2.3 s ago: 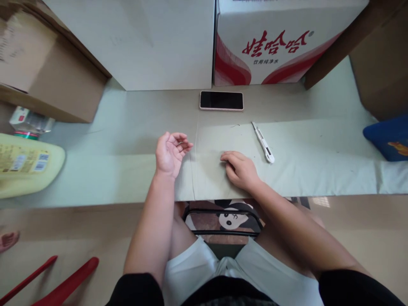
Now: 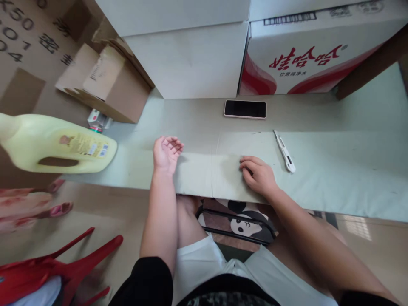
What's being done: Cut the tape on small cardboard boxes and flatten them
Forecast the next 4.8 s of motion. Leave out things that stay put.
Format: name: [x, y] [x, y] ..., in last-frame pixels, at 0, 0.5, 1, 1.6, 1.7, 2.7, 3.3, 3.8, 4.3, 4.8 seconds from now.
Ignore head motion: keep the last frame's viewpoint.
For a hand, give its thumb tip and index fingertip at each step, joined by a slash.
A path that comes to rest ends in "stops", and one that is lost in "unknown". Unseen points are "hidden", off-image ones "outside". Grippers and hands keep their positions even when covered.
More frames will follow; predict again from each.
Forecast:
small brown cardboard box: [115, 87] [119, 91] [125, 96] [234, 143] [239, 144] [237, 148] [235, 150] [238, 142] [235, 155] [241, 148]
right hand: [244, 169]/[239, 170] [243, 168]/[238, 170] [243, 168]/[237, 169] [253, 159]/[252, 147] [258, 157]/[257, 144] [279, 186]/[261, 147] [266, 217]/[262, 175] [267, 189]/[260, 171] [274, 191]/[268, 170] [273, 169]/[294, 143]

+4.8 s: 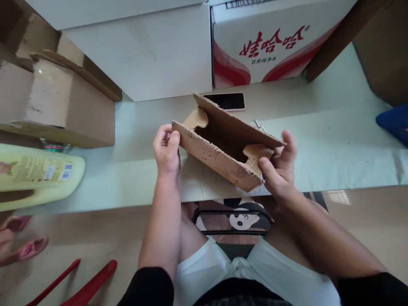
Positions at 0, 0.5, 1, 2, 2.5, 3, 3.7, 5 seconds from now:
small brown cardboard box: [224, 144] [224, 149] [203, 115] [214, 115] [214, 139] [215, 140] [217, 140] [219, 140]
white utility knife: [260, 127] [260, 127] [260, 127] [260, 127] [269, 137] [285, 147] [291, 179] [294, 211]
left hand: [176, 130]/[179, 130] [194, 134]/[195, 130] [155, 129]/[158, 125] [214, 158]/[204, 156] [201, 144]/[205, 135] [202, 144]/[207, 135] stops
right hand: [259, 162]/[275, 131] [267, 166]/[252, 158] [244, 164]/[232, 139] [256, 152]/[234, 137] [262, 143]/[257, 135] [284, 145]/[274, 130] [250, 167]/[247, 163] [255, 186]/[252, 190]

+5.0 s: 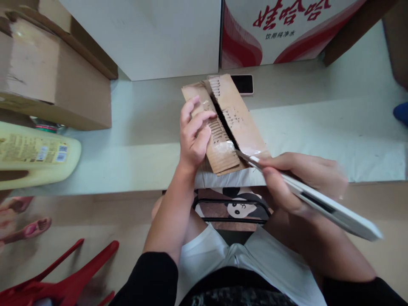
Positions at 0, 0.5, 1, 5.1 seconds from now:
small brown cardboard box: [224, 123] [207, 120] [203, 118] [364, 32]
white utility knife: [312, 197] [272, 134] [267, 134] [267, 134]
left hand: [209, 128]/[214, 119] [176, 125]/[181, 118] [173, 122]/[169, 120] [113, 120]/[127, 126]
right hand: [264, 172]/[260, 176] [274, 138]/[274, 126] [247, 151]/[244, 136] [387, 23]/[389, 17]

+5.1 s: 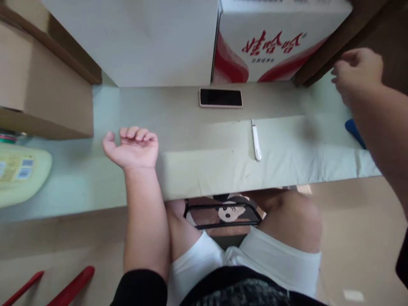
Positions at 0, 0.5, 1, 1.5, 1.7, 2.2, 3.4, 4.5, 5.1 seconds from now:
small brown cardboard box: [41, 89] [41, 89] [88, 107] [135, 126] [197, 147] [208, 125] [190, 103] [214, 138] [216, 140]
left hand: [103, 130]/[120, 137] [79, 146]/[99, 149] [9, 169]/[44, 173] outside/[22, 170] [71, 129]/[111, 119] [138, 120]/[167, 124] [162, 124]/[164, 123] [179, 126]/[174, 114] [196, 136]/[185, 123]
right hand: [338, 62]/[339, 57] [228, 113]/[224, 108] unknown

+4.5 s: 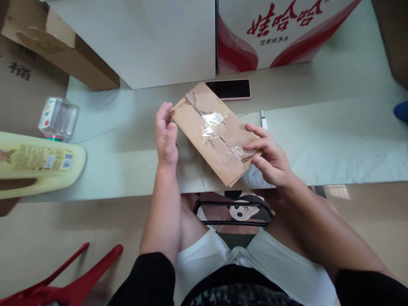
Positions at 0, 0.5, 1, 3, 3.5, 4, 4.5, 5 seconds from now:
small brown cardboard box: [217, 133] [216, 135] [217, 134] hidden hidden hidden [217, 123] [222, 123]
white utility knife: [264, 124] [264, 124] [264, 133] [309, 180] [283, 132] [276, 130] stops
left hand: [176, 122]/[174, 110] [193, 131]/[183, 119] [193, 130]/[183, 118] unknown
right hand: [250, 160]/[241, 151] [273, 150]/[251, 142] [263, 147]/[258, 132] [324, 184]/[301, 182] [261, 147]/[274, 132] [253, 147]/[251, 145] [242, 162]/[241, 135] [246, 156]/[253, 129]

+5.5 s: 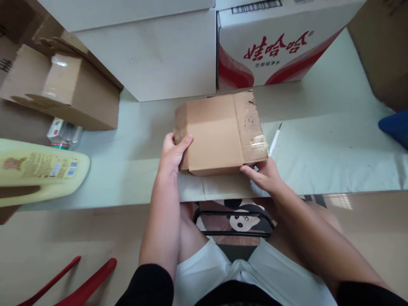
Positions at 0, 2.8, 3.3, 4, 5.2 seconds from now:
small brown cardboard box: [220, 133] outside [340, 41] [314, 58] hidden
small brown cardboard box: [73, 92] [73, 92] [73, 92] [73, 92] [126, 128]
left hand: [192, 133]/[181, 136] [92, 188]/[138, 191] unknown
right hand: [238, 167]/[241, 163] outside [318, 67]/[337, 55] [306, 81]/[296, 75] [154, 150]/[144, 159]

